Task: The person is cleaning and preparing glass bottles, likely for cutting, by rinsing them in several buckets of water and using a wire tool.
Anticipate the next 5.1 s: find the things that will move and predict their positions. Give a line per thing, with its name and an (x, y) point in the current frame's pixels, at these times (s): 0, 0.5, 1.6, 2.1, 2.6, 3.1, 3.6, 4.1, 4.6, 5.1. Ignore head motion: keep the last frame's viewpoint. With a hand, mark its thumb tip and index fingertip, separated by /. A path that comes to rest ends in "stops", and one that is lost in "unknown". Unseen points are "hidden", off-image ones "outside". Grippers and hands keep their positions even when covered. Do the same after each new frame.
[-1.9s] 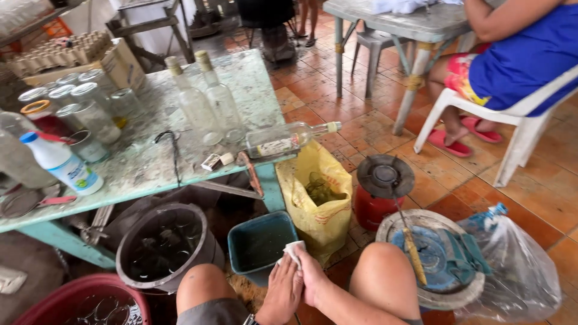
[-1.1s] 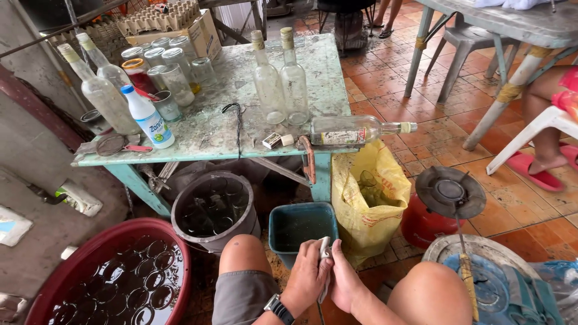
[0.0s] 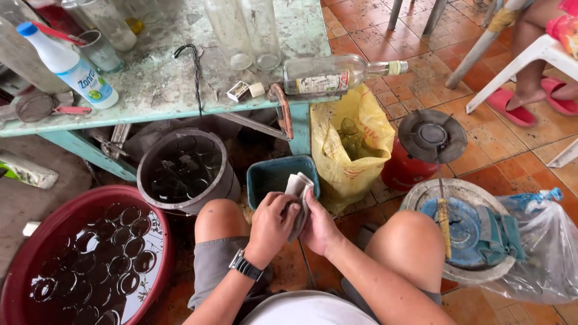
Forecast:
small grey cloth: (299, 200) (289, 200) (282, 206) (283, 206) (285, 200) (289, 201) (303, 215) (306, 221) (301, 218) (298, 221)
left hand: (298, 204)/(295, 198) (293, 205)/(291, 211) (265, 202)/(268, 208) (277, 209)/(286, 207) (270, 213)/(280, 205) (274, 214)/(277, 214) (291, 224)/(291, 230) (300, 232)/(299, 237) (298, 231)/(295, 237) (297, 217)/(298, 226)
right hand: (310, 188)/(288, 195) (291, 207)/(288, 192) (305, 203)/(300, 210) (312, 216)/(303, 190) (322, 194)/(312, 205) (313, 203)/(315, 208) (317, 201)/(320, 206) (314, 203)/(309, 203) (302, 213)/(306, 203) (291, 227)/(300, 209)

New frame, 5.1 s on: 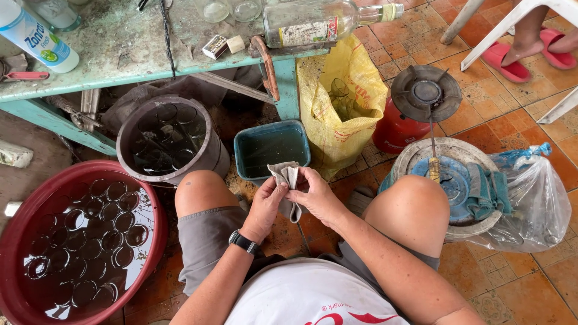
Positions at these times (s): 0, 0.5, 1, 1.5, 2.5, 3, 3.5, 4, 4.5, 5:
small grey cloth: (288, 187) (290, 185) (295, 184) (295, 184) (187, 100) (121, 55) (121, 55) hidden hidden hidden
left hand: (286, 182)/(288, 191) (277, 173)/(277, 184) (281, 179)/(280, 182) (291, 186)/(290, 184) (146, 100)/(151, 98) (155, 97)/(151, 88) (235, 149)/(236, 148) (245, 151)/(247, 153) (246, 146)/(241, 155) (246, 152)/(244, 141)
right hand: (280, 193)/(289, 174) (295, 178)/(297, 171) (300, 176)/(301, 167) (289, 183)/(291, 174) (302, 173)/(288, 179) (297, 174)/(284, 180) (288, 175)/(282, 179) (290, 179)/(283, 180) stops

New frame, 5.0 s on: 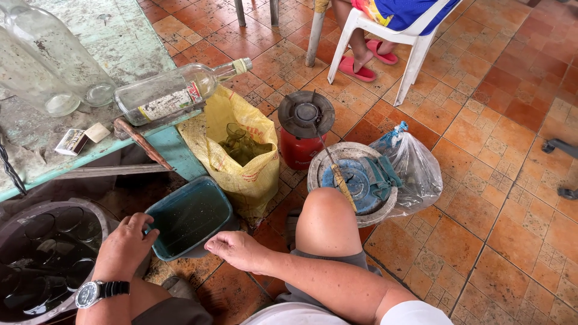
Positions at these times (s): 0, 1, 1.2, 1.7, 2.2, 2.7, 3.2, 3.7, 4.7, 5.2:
hooked metal rod with wooden handle: (331, 161) (331, 161) (331, 161) (331, 161) (331, 161) (331, 161) (331, 161) (330, 158) (323, 113) (268, 140)
left hand: (156, 232)/(150, 221) (158, 236)/(154, 226) (157, 235)/(154, 226) (157, 237)/(154, 226) (157, 236)/(155, 228) (158, 236)/(155, 229) (158, 236)/(156, 232) (164, 237)/(160, 226) (157, 234)/(156, 233) (143, 148)/(131, 145)
right hand: (209, 246)/(205, 246) (209, 245)/(205, 246) (212, 240)/(207, 242) (221, 221)/(214, 227) (220, 224)/(213, 229) (232, 208)/(221, 207) (352, 151)/(350, 150) (330, 172)/(342, 171) (327, 138)/(331, 149) (274, 163)/(265, 176)

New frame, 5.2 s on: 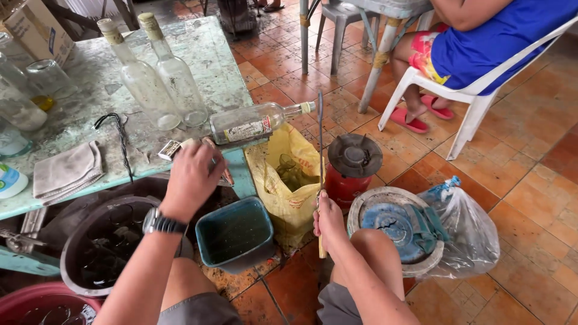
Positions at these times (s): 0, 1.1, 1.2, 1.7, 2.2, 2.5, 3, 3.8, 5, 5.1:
hooked metal rod with wooden handle: (322, 173) (286, 179) stops
left hand: (225, 164)/(217, 160) (244, 142)/(238, 113) (244, 144)/(240, 111) (245, 139)/(237, 112) (242, 140)/(237, 112) (231, 139)/(240, 107) (245, 138)/(238, 107) (244, 137)/(239, 107) (240, 139)/(236, 117) (238, 139)/(235, 114)
right hand: (325, 194)/(314, 205) (295, 204)/(289, 221) (295, 204)/(290, 221) (294, 205)/(290, 222) (293, 204)/(290, 221) (293, 201)/(294, 219) (294, 200)/(295, 219) (292, 199)/(294, 218) (291, 205)/(292, 222) (291, 204)/(291, 221)

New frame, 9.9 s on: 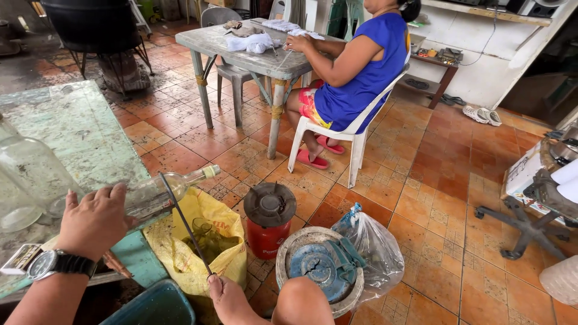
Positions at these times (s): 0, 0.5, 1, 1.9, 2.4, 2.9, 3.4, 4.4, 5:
left hand: (134, 219)/(124, 188) (134, 221)/(122, 199) (132, 218)/(123, 186) (116, 217)/(117, 186) (122, 215)/(118, 186) (119, 220)/(116, 190) (125, 221)/(119, 192) (129, 218)/(122, 198) (129, 218)/(121, 192)

